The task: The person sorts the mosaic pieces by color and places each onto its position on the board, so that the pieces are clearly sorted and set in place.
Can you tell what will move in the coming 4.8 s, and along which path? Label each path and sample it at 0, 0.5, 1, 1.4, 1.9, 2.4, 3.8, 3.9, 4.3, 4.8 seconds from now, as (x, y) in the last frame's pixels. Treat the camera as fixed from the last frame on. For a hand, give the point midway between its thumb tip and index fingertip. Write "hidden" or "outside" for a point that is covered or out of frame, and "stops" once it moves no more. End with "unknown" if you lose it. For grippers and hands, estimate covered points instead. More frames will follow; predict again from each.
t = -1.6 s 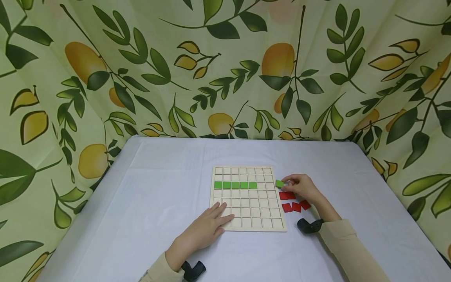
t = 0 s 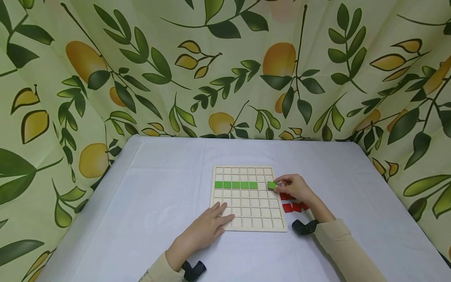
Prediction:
green square tile: (272, 186) (269, 185) (266, 185) (264, 185) stops
right hand: (278, 187) (274, 187) (271, 186) (269, 186) (268, 186) (267, 187) (277, 186) (280, 185) (290, 183) (299, 181)

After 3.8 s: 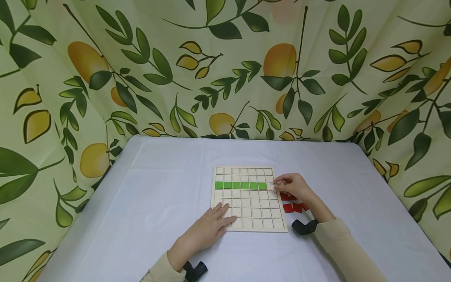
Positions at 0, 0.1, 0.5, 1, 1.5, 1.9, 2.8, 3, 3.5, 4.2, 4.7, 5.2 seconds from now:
red square tile: (299, 179) (299, 179) (299, 179) (299, 179) (299, 179) (299, 179) (298, 180) (296, 180) (291, 180) (283, 183) (277, 186) (270, 190)
right hand: (277, 186) (280, 185) (290, 183) (299, 182) (305, 180) (305, 180) (304, 181) (303, 181) (297, 182) (289, 185) (282, 188) (276, 192)

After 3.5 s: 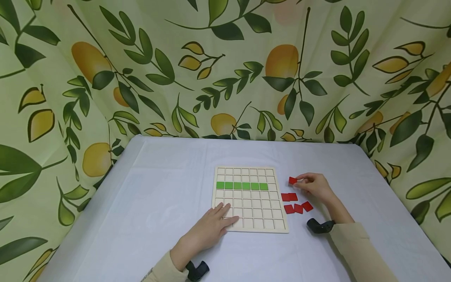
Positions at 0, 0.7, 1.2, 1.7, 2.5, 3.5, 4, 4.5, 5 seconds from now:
red square tile: (292, 181) (284, 184) (278, 187) (271, 190) (263, 191) (251, 192) (246, 192) (238, 192) (233, 191)
right hand: (298, 182) (290, 186) (284, 189) (277, 193) (268, 194) (256, 196) (250, 195) (243, 196) (237, 195)

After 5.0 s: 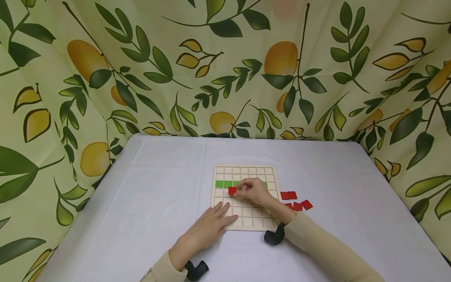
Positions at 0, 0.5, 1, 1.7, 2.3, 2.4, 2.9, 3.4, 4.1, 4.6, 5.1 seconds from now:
red square tile: (233, 190) (228, 190) (224, 191) (220, 191) stops
right hand: (237, 194) (232, 193) (227, 194) (224, 194) (222, 194) (222, 194) (222, 194) (223, 194) (229, 192) (237, 190) (247, 190)

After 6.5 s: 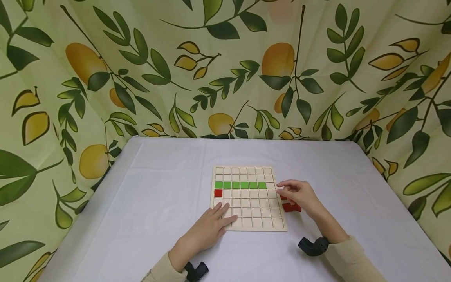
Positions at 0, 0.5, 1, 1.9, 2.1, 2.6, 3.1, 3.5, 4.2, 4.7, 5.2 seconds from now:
red square tile: (305, 204) (305, 204) (305, 204) (305, 204) (305, 204) (306, 204) (305, 204) (305, 203) (301, 197) (295, 194) (287, 191)
right hand: (281, 190) (290, 192) (298, 195) (310, 203) (311, 205) (311, 206) (312, 207) (312, 206) (308, 199) (301, 196) (294, 193)

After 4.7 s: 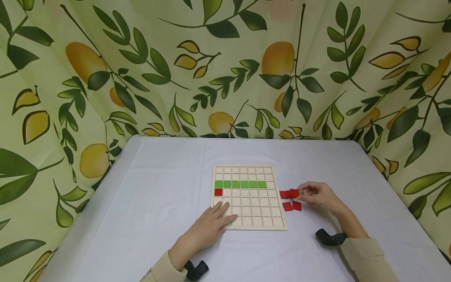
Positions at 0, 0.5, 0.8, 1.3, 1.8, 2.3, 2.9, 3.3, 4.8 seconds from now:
red square tile: (295, 193) (287, 190) (283, 189) (276, 188) (270, 189) (260, 190) (253, 191) (249, 191) (232, 191)
right hand: (301, 195) (294, 192) (290, 191) (283, 191) (277, 193) (267, 194) (259, 196) (255, 196) (236, 195)

